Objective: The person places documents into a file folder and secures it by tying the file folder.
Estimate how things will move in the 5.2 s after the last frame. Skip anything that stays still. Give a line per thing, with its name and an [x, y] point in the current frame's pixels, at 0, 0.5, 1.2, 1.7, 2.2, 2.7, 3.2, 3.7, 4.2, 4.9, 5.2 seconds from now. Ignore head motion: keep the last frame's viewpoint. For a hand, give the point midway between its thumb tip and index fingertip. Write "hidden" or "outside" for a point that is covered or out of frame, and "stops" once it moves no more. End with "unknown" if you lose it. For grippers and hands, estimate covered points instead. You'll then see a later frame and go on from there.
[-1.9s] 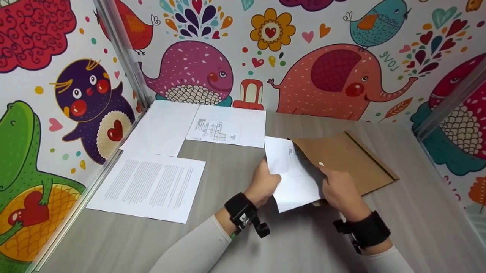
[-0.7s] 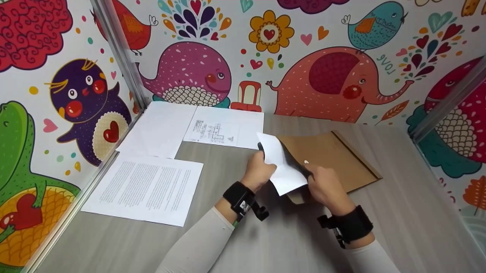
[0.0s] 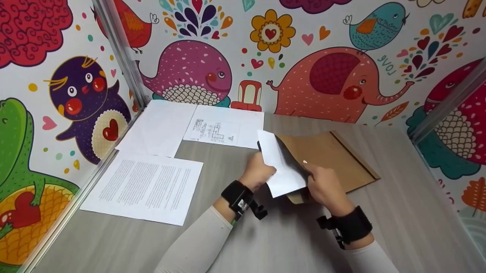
brown kraft file folder: [330, 161] [330, 160] [321, 157] [318, 157] [319, 160] [326, 165] [333, 171] [335, 173] [347, 175] [343, 174] [343, 174]
white sheet with small print: [286, 165] [290, 168] [288, 168] [288, 168] [288, 168] [290, 170] [290, 170] [293, 169] [300, 165] stops
left hand: [272, 170] [270, 171] [276, 172] [280, 170] [275, 173] [279, 173] [280, 171] [289, 171] [283, 162] [284, 167] [285, 170]
right hand: [307, 172] [315, 170] [309, 166] [309, 169] [311, 182] [310, 183] [310, 180] [306, 180] [318, 177] [307, 183] [306, 184]

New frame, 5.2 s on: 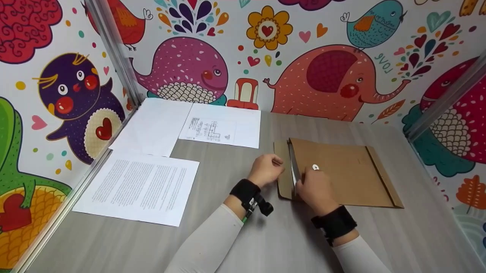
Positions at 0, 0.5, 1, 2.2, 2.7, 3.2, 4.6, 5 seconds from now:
white sheet with text paragraphs: [140, 187] [140, 187] [140, 187] [140, 187] [140, 187] [140, 187] [135, 192] [158, 189]
left hand: [282, 169] [286, 184] [284, 183] [276, 159] [249, 157] [197, 158] [118, 178] [127, 176]
right hand: [303, 183] [307, 181] [304, 182] [300, 182] [297, 182] [249, 179] [187, 191] [194, 187]

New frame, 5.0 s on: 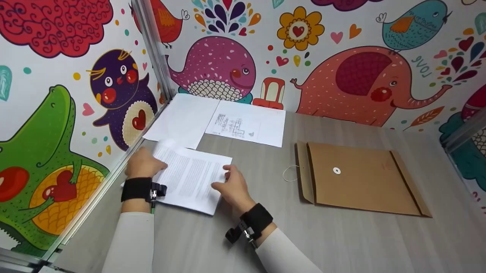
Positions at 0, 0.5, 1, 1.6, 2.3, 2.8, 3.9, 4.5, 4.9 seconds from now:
white sheet with text paragraphs: [185, 177] [222, 152] [251, 157] [260, 148] [268, 188] [260, 208] [277, 169] [274, 157] [272, 161]
left hand: [157, 164] [195, 142] [224, 141] [222, 138] [244, 151] [282, 160] [245, 136] [229, 141] [238, 146]
right hand: [218, 179] [263, 166] [281, 170] [297, 157] [302, 169] [288, 180] [311, 166] [318, 160] [318, 159]

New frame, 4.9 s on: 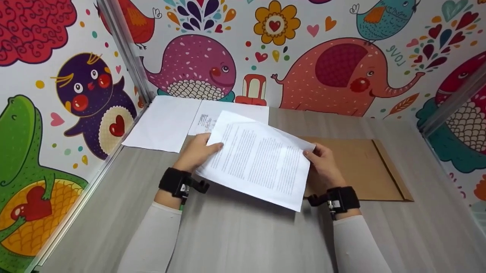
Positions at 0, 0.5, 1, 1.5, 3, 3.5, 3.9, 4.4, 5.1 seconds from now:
white sheet with text paragraphs: [257, 159] [259, 159] [247, 149] [245, 145] [256, 151] [259, 151] [257, 151] [273, 160] [276, 157]
left hand: [222, 146] [222, 143] [211, 137] [210, 137] [220, 143] [222, 144] [221, 143] [246, 156] [260, 150]
right hand: [303, 153] [302, 153] [305, 155] [301, 165] [311, 168] [313, 174] [308, 174] [305, 174] [301, 172]

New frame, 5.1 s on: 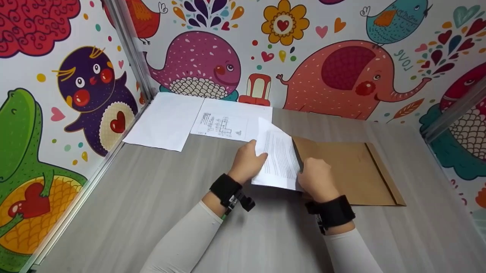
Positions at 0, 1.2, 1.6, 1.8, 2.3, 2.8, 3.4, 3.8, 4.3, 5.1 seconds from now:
brown kraft file folder: [342, 171] [334, 170] [346, 161] [347, 160] [340, 156] [323, 158] [323, 158] [322, 156] [319, 154] [316, 156]
left hand: [264, 152] [260, 148] [263, 151] [264, 152] [268, 155] [273, 167] stops
right hand: [305, 174] [298, 181] [318, 171] [319, 167] [314, 156] [301, 161] [303, 158] [304, 157] [302, 160] [300, 162]

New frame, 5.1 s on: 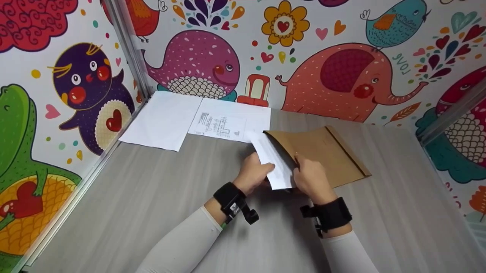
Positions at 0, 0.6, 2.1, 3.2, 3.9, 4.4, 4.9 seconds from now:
brown kraft file folder: [314, 158] [311, 156] [314, 152] [315, 148] [333, 146] [326, 144] [315, 146]
white sheet with text paragraphs: [276, 161] [277, 162] [279, 154] [279, 152] [283, 151] [284, 153] [280, 154]
left hand: [272, 165] [270, 163] [270, 165] [271, 158] [269, 153] [276, 162] [272, 158]
right hand: [298, 164] [299, 165] [307, 156] [314, 155] [327, 149] [321, 146] [310, 150]

